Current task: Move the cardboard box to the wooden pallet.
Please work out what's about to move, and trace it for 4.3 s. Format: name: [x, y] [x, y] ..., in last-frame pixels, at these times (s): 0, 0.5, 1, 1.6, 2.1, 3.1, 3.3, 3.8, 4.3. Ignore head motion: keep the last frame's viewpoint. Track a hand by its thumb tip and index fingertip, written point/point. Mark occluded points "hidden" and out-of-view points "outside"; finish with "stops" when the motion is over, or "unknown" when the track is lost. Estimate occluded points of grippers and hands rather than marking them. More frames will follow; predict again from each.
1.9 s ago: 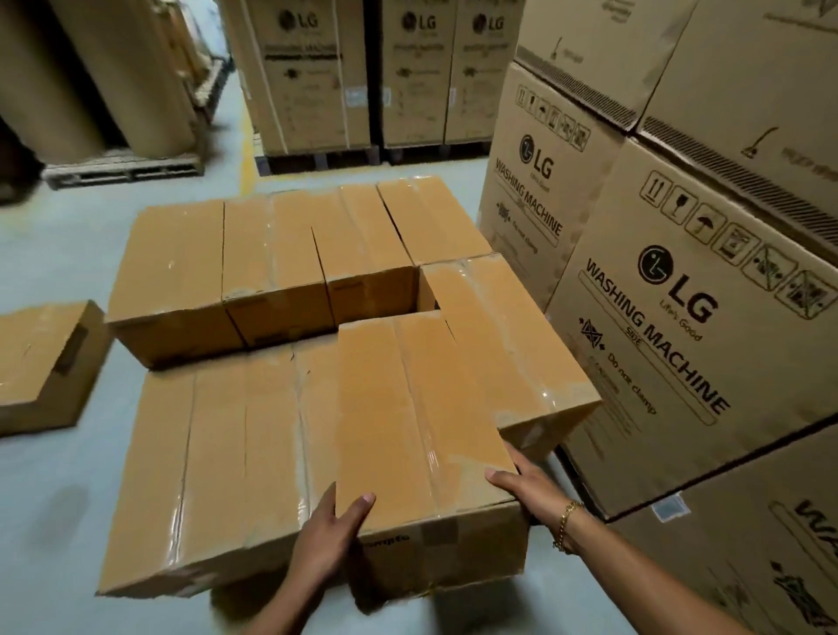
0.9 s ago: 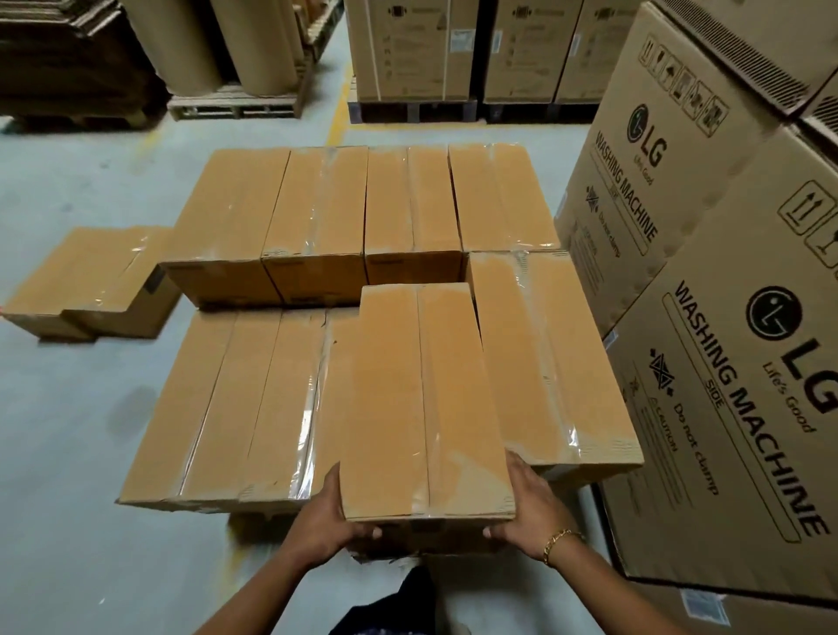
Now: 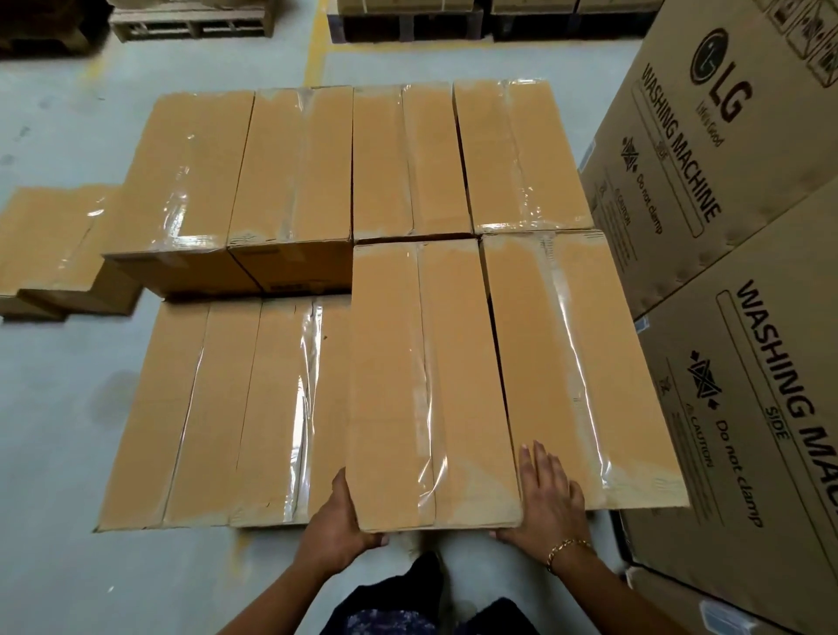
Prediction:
taped brown cardboard box: [428, 380] [425, 380] [422, 371] [428, 368] [420, 341] [420, 341] [420, 341] hidden hidden
left hand: [393, 540]/[351, 465] [390, 543]/[346, 484] [388, 527]/[350, 481] [386, 532]/[349, 481] [346, 602]/[319, 547] outside outside outside outside
right hand: [485, 528]/[528, 440] [488, 546]/[523, 461] [489, 536]/[521, 469] [495, 524]/[522, 454] [518, 620]/[535, 539] outside outside outside outside

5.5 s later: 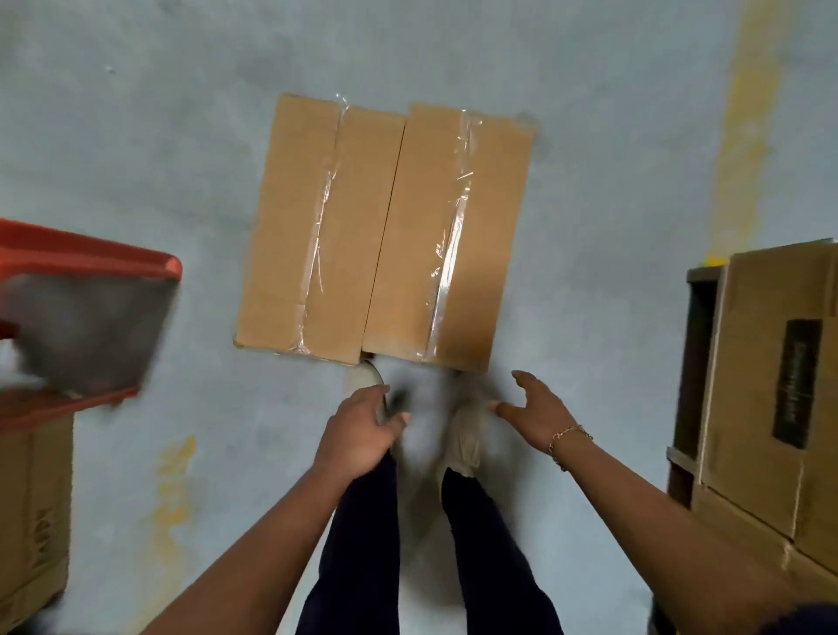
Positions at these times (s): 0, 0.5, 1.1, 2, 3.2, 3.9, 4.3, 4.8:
taped brown cardboard box: [449, 238] [446, 255] [457, 267] [776, 409] hidden hidden outside outside
left hand: [407, 412]/[387, 383] [400, 336]/[377, 309] [411, 322]/[386, 309] outside/[462, 456] unknown
right hand: [490, 403]/[514, 370] [470, 330]/[487, 334] [486, 327]/[496, 329] outside unknown

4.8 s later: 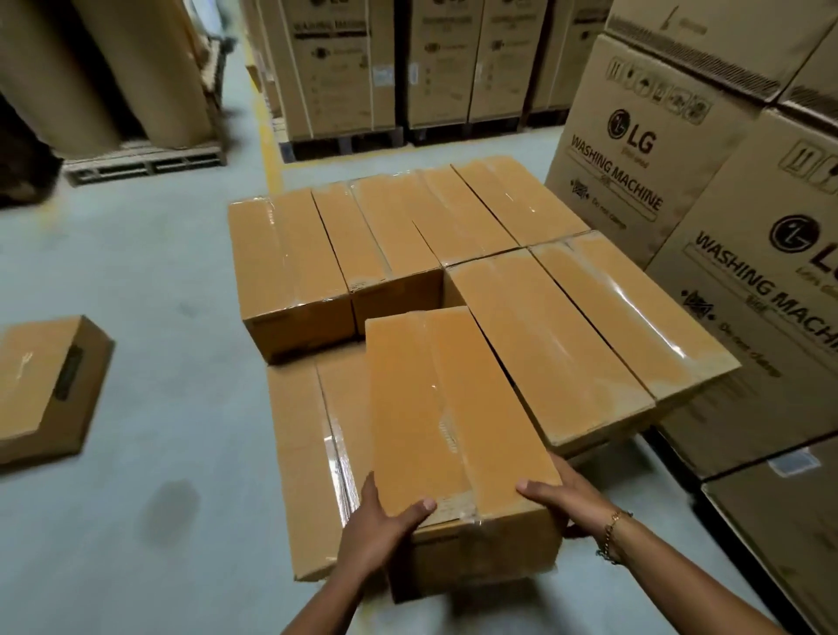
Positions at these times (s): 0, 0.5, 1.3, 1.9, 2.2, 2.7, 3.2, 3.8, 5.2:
taped brown cardboard box: [452, 429] [472, 439] [452, 408] [441, 388] [439, 394] [436, 387] [437, 377] [447, 366] [447, 366]
left hand: [436, 497]/[377, 467] [510, 592]/[434, 501] [498, 529]/[438, 477] [473, 471]/[412, 441] [467, 491]/[406, 456] [462, 485]/[416, 463] [476, 515]/[421, 484] [333, 590]/[264, 560] outside
right hand: [517, 486]/[526, 457] [585, 559]/[575, 474] [571, 478]/[568, 417] [534, 445]/[539, 380] [532, 454]/[534, 388] [536, 456]/[534, 393] [579, 466]/[571, 405] [462, 499]/[445, 418] outside

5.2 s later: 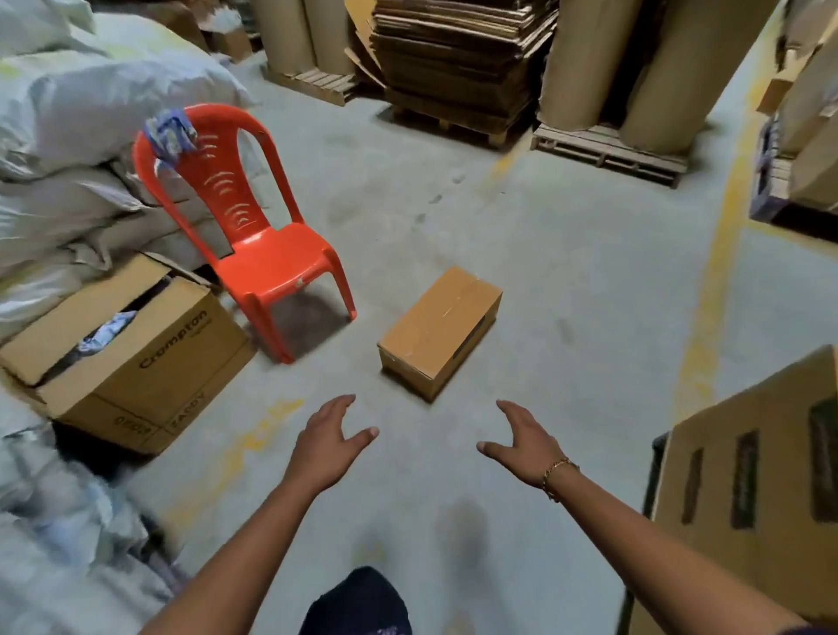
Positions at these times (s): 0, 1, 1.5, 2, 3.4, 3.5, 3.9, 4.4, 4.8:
taped brown cardboard box: [440, 330] [438, 329] [451, 308] [496, 297] outside outside outside outside outside
left hand: [375, 427]/[353, 395] [403, 336]/[389, 334] [415, 312]/[409, 316] [439, 270]/[438, 278] outside outside outside outside unknown
right hand: [478, 442]/[498, 399] [433, 353]/[446, 370] [454, 327]/[464, 334] [483, 316]/[501, 328] outside outside outside unknown

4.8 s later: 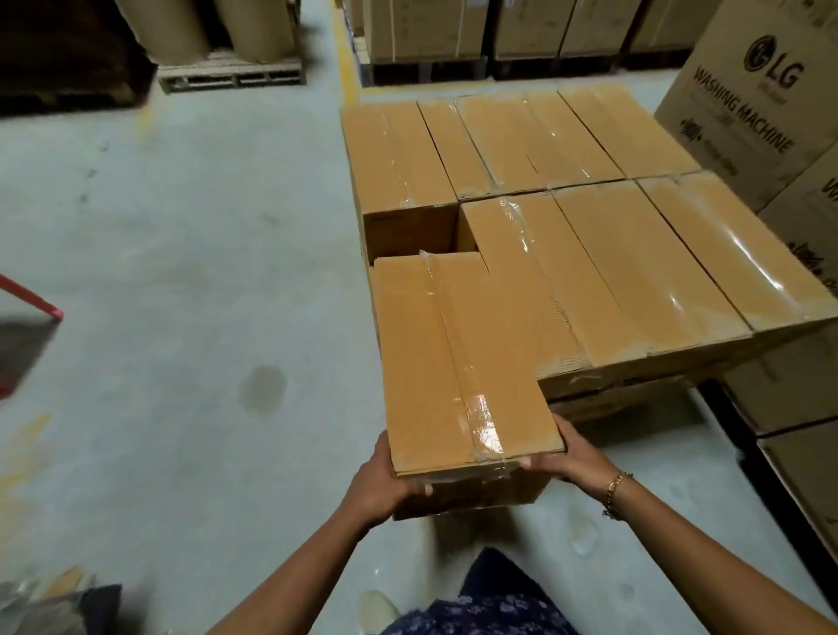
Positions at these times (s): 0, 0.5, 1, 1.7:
taped brown cardboard box: [458, 367] [480, 357] [460, 312] [445, 292]
left hand: [438, 486]/[404, 429] [471, 491]/[430, 442] [446, 427]/[413, 393] [433, 401]/[401, 374]
right hand: [518, 464]/[535, 416] [558, 461]/[562, 419] [526, 403]/[551, 350] [507, 381]/[527, 334]

